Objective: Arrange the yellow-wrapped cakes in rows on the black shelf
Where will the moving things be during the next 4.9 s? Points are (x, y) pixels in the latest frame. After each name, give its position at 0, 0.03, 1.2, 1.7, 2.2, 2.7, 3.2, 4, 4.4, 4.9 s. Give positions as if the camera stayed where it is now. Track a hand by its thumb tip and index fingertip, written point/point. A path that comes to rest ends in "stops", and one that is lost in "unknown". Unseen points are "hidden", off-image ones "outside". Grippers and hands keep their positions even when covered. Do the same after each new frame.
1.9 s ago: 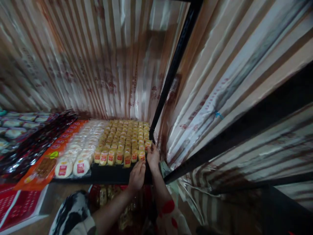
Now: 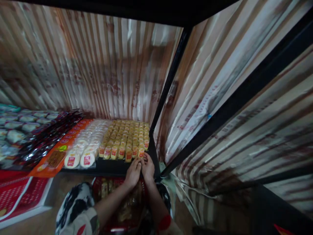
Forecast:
yellow-wrapped cake with red label: hidden hidden hidden hidden hidden hidden (121, 192) (129, 174) (138, 151) (147, 130)
left hand: (139, 164)/(142, 160) (139, 164)/(142, 160) (117, 201)/(121, 196) unknown
right hand: (143, 158)/(143, 153) (143, 158)/(143, 153) (123, 191)/(121, 189) (106, 192)/(104, 186) (107, 182)/(109, 179) (112, 191)/(111, 188) (126, 185)/(122, 191) (137, 174)/(132, 175) (151, 151)/(151, 147) (146, 143)/(148, 139)

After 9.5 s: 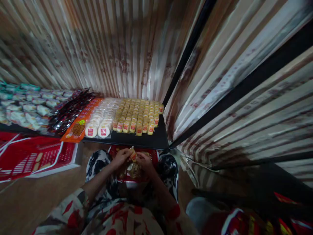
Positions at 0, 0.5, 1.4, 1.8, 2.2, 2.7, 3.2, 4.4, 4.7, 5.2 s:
yellow-wrapped cake with red label: (133, 155) (138, 145) (160, 111) (164, 109) (163, 110) stops
yellow-wrapped cake with red label: (151, 129) (151, 129) (151, 129) (151, 129) (151, 129) (151, 129) (151, 129) (151, 131) (151, 132) (151, 122)
left hand: (133, 151)/(132, 156) (138, 143)/(136, 142) (160, 110)/(160, 106) (164, 110)/(165, 106) (163, 109)/(164, 108) (164, 108)/(164, 106) (156, 136)/(162, 134) (141, 146)/(146, 143) (144, 138)/(145, 132) (150, 124)/(148, 118)
right hand: (136, 158)/(135, 154) (142, 147)/(141, 145) (157, 125)/(158, 120) (158, 125)/(158, 121) (158, 126)/(159, 121) (157, 125)/(158, 120) (158, 125)/(157, 122) (150, 134)/(156, 129) (151, 135)/(156, 129) (156, 129)/(157, 124)

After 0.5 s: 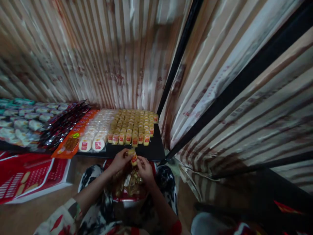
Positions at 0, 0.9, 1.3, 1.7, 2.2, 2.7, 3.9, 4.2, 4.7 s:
yellow-wrapped cake with red label: (134, 157) (154, 121) (158, 119) (157, 120) stops
yellow-wrapped cake with red label: (147, 140) (147, 140) (147, 140) (147, 140) (147, 140) (147, 140) (146, 141) (146, 143) (146, 133)
left hand: (133, 155)/(132, 154) (153, 120)/(153, 117) (158, 119)/(159, 116) (157, 119)/(158, 117) (157, 118)/(158, 116) (150, 147)/(157, 145) (137, 158)/(142, 154) (140, 149)/(141, 143) (144, 135)/(142, 129)
right hand: (138, 160)/(136, 157) (152, 135)/(153, 130) (152, 135)/(153, 131) (153, 136)/(153, 131) (152, 135)/(153, 130) (153, 135)/(152, 131) (146, 145)/(151, 139) (147, 145)/(151, 139) (151, 140)/(152, 134)

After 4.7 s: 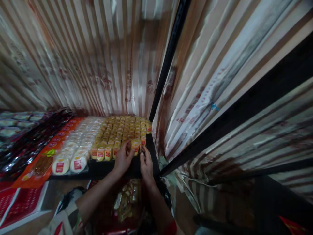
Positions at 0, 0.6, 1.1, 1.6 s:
yellow-wrapped cake with red label: (135, 146) (150, 127) stops
left hand: (133, 149)/(131, 141) (149, 129)/(148, 123) (149, 129)/(149, 127) (151, 127)/(151, 127)

